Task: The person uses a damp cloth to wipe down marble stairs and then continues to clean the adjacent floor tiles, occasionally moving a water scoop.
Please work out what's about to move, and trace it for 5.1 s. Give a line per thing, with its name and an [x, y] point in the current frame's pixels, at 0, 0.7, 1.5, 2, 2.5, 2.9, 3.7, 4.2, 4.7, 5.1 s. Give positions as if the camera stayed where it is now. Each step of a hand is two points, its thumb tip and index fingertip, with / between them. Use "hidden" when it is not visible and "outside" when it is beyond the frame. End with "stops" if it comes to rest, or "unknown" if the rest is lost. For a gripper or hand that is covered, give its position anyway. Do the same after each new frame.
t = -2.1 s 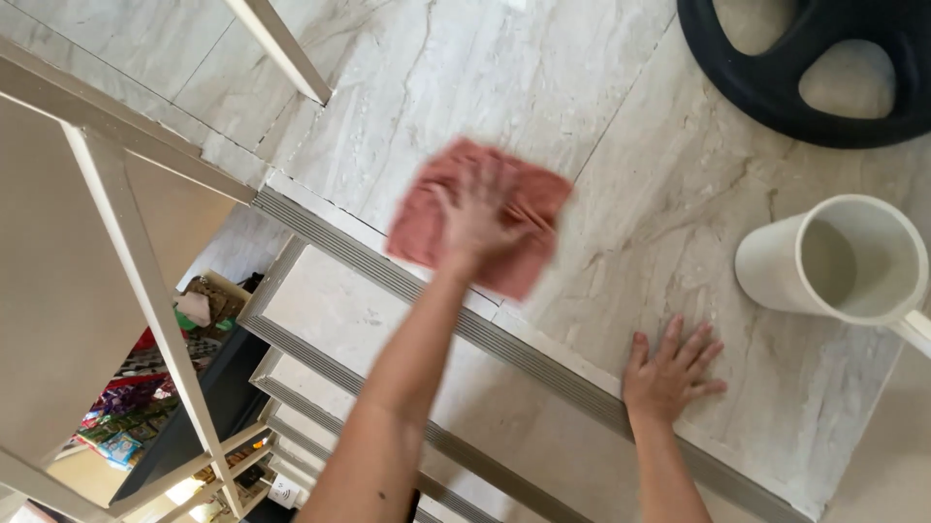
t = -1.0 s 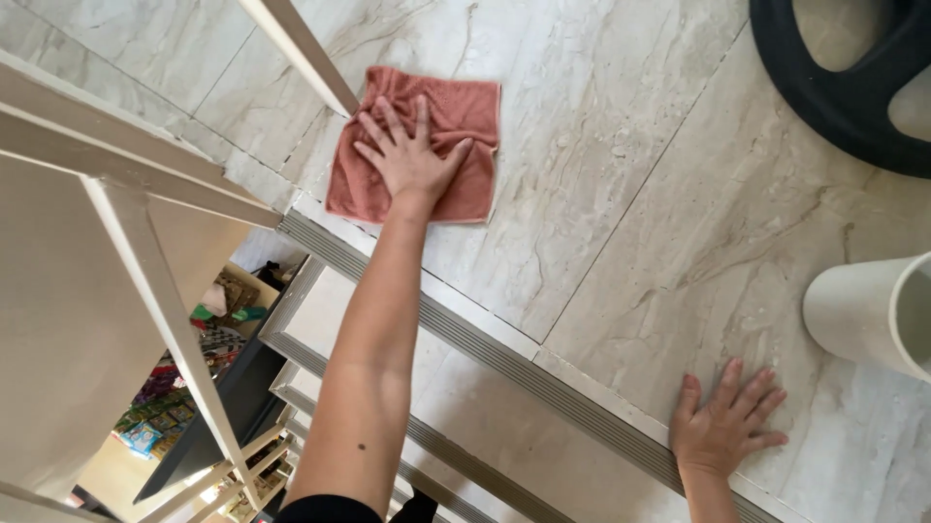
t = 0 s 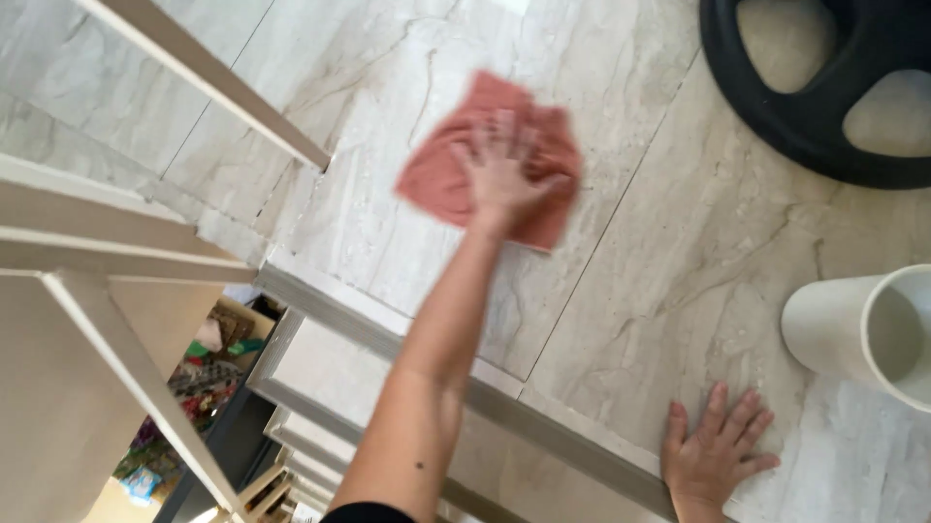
salmon-pink cleaning cloth: [495, 163] [408, 211] [466, 160] [459, 279] [631, 240] [598, 344] [642, 407] [782, 480] [627, 398] [631, 397]
left hand: [568, 175]/[533, 120] [464, 211]/[422, 163] [509, 167]/[477, 114] [517, 291]/[488, 230] [717, 289]/[702, 224] [665, 397]/[671, 332] [635, 396]/[620, 347] [776, 483]/[790, 439] [609, 396]/[617, 354] [625, 398]/[622, 354]
right hand: [675, 408]/[725, 386] [674, 404]/[721, 385] [670, 409]/[721, 386] [672, 406]/[721, 384] [671, 408]/[721, 387] [677, 409]/[715, 387] [714, 416]/[732, 394] [786, 489]/[809, 457] [615, 397]/[639, 364] [631, 406]/[638, 370]

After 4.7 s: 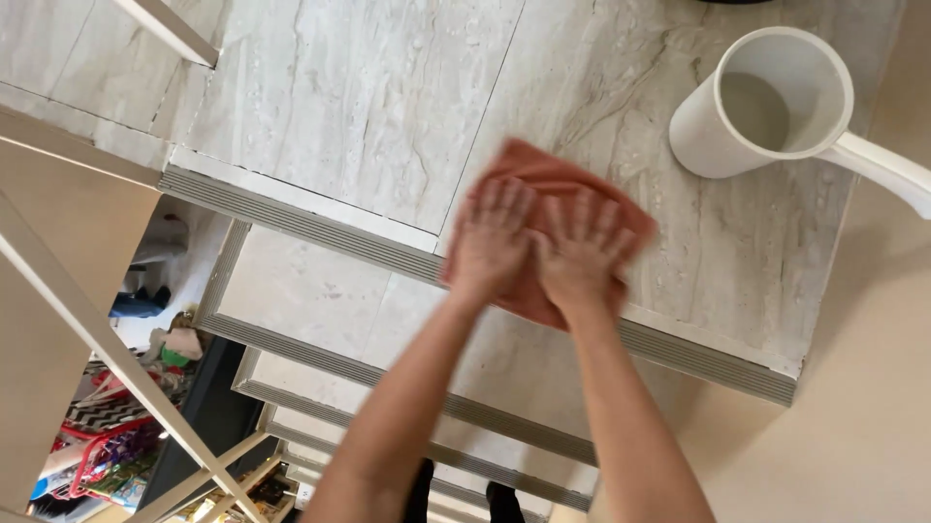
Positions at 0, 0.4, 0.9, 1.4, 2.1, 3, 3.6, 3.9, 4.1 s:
salmon-pink cleaning cloth: [545, 234] [548, 231] [725, 274] [631, 263] [558, 125] [599, 202] [660, 267] [583, 210] [632, 265]
left hand: [526, 232]/[530, 191] [544, 235]/[534, 191] [657, 269]/[658, 221] [548, 235]/[526, 191] [548, 232]/[515, 181] [546, 228]/[518, 182] stops
right hand: [535, 235]/[554, 202] [549, 238]/[550, 203] [726, 278]/[737, 246] [575, 254]/[610, 213] [520, 123]/[527, 83] [554, 207]/[563, 163] [617, 247]/[648, 225] [536, 208]/[542, 169] [603, 262]/[611, 221]

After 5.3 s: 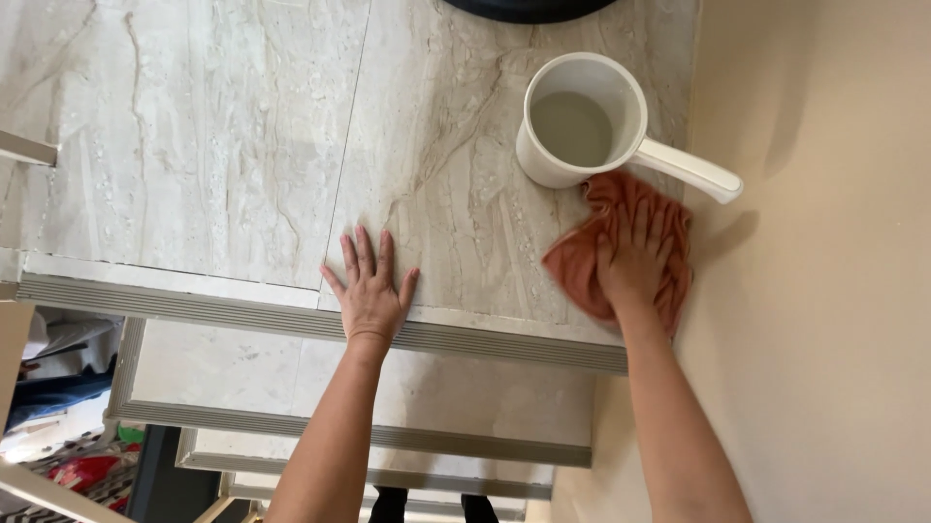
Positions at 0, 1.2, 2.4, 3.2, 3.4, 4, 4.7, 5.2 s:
salmon-pink cleaning cloth: [623, 254] [442, 200] [559, 282] [449, 262] [424, 263] [401, 260] [278, 231] [99, 218]
left hand: [415, 267]/[388, 231] [415, 272]/[382, 230] [415, 270]/[385, 231] [409, 273]/[401, 238] [353, 294]/[349, 256] [435, 254]/[403, 206] [348, 226]/[314, 181] [132, 183]/[72, 169]
right hand: [599, 235]/[621, 207] [397, 207]/[399, 169] [519, 271]/[536, 247] [566, 270]/[604, 248] [564, 271]/[600, 249] [566, 274]/[601, 250] [568, 271]/[603, 249] [550, 267]/[602, 249]

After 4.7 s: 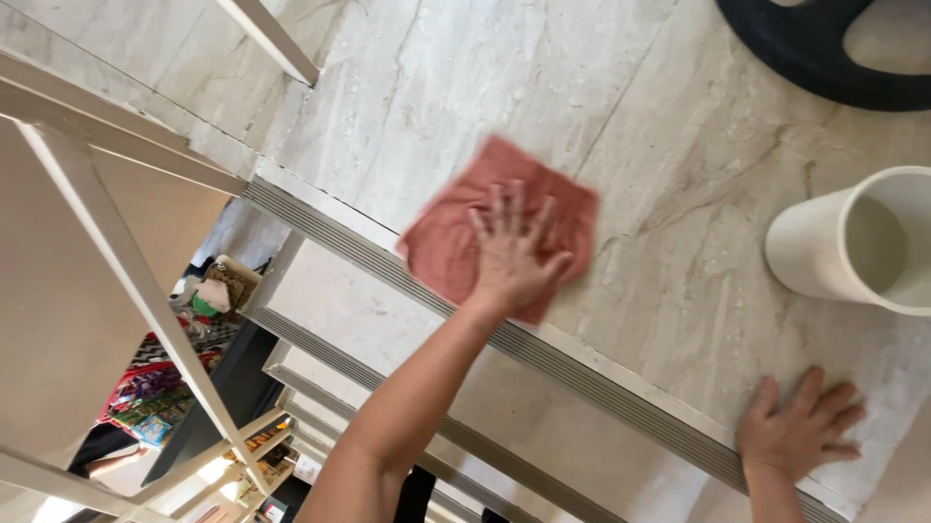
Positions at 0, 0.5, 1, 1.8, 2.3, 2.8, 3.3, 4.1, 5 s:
salmon-pink cleaning cloth: [499, 230] [339, 155] [502, 191] [496, 196] [646, 323] [583, 318] [585, 317] [677, 322] [798, 217]
white long-handled water scoop: [866, 243] [866, 243] [866, 243] [866, 243] [866, 243] [866, 243] [866, 243] [866, 243] [878, 286]
left hand: [574, 253]/[553, 193] [382, 134]/[333, 101] [564, 221]/[555, 163] [577, 219]/[552, 167] [729, 379]/[716, 312] [639, 348]/[609, 287] [615, 320]/[612, 287] [651, 312]/[639, 246] [802, 233]/[801, 227]
right hand: [770, 381]/[820, 374] [769, 376]/[821, 374] [768, 379]/[819, 375] [773, 379]/[823, 375] [769, 383]/[825, 375] [772, 378]/[826, 371] [772, 381]/[823, 373] outside outside

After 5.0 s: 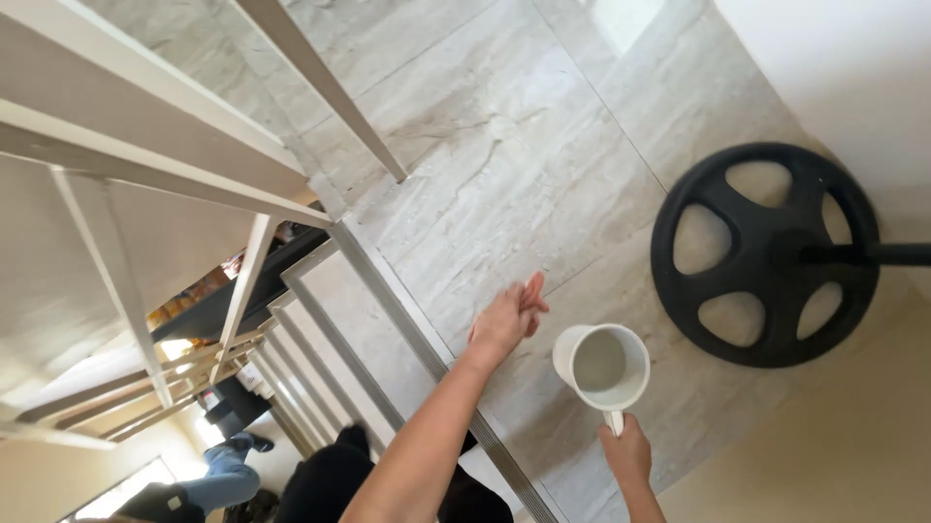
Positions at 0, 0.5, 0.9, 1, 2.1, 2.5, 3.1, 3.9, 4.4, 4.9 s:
salmon-pink cleaning cloth: [527, 302] [472, 152] [449, 204] [437, 245] [337, 306] [410, 255] [448, 225] [622, 122] [609, 162] [617, 160]
white long-handled water scoop: [604, 365] [570, 259] [531, 254] [529, 263] [574, 255] [580, 246] [632, 221] [703, 125] [691, 72] [680, 57]
left hand: [524, 311]/[526, 308] [482, 162]/[462, 146] [444, 204]/[428, 202] [428, 237]/[411, 238] [338, 297]/[320, 302] [399, 249]/[382, 265] [447, 227]/[436, 230] [650, 136]/[632, 135] [538, 146]/[517, 131] [580, 158]/[569, 157]
right hand: [607, 429]/[611, 432] [576, 327]/[592, 316] [540, 329]/[551, 319] [533, 333]/[544, 324] [574, 324]/[586, 318] [577, 311]/[586, 311] [639, 289]/[648, 292] [714, 184]/[726, 180] [710, 126]/[720, 127] [701, 108]/[717, 107]

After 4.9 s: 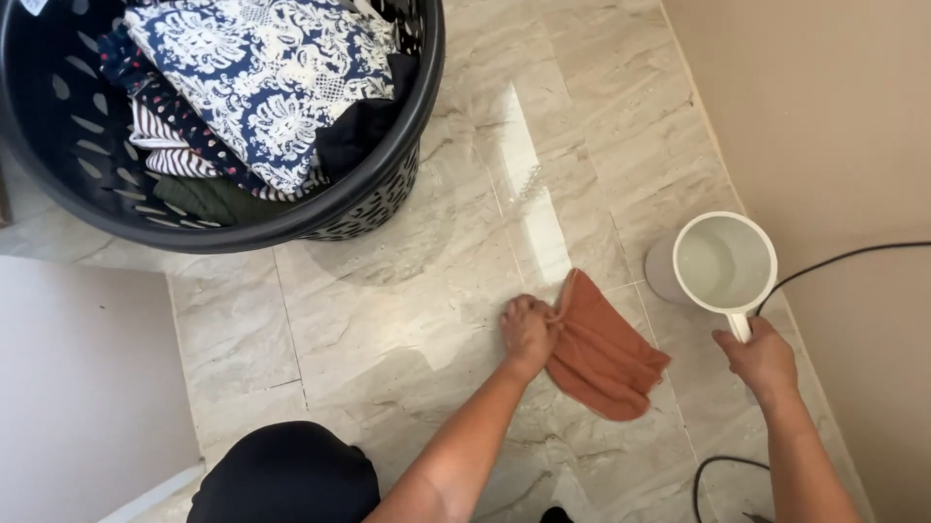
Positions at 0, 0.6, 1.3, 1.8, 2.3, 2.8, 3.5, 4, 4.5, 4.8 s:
salmon-pink cleaning cloth: [602, 349] [557, 327] [554, 305] [549, 368] [545, 285] [586, 416] [573, 346] [589, 411] [585, 411] [588, 392]
white long-handled water scoop: [714, 263] [712, 261] [712, 261] [712, 261] [712, 261] [712, 261] [712, 261] [696, 249] [564, 191] [505, 180]
left hand: [561, 327]/[551, 319] [531, 296]/[548, 285] [543, 310]/[538, 277] [545, 381]/[553, 338] [537, 299]/[536, 266] [570, 421]/[594, 395] [569, 359]/[580, 324] [585, 431]/[607, 402] [582, 430]/[602, 402] [583, 379]/[585, 356]
right hand: [719, 335]/[738, 338] [545, 362]/[556, 328] [540, 342]/[551, 302] [531, 407]/[551, 357] [534, 327]/[537, 282] [557, 451]/[583, 406] [555, 379]/[572, 336] [721, 351]/[741, 341] [595, 280]/[609, 259] [560, 272]/[573, 249]

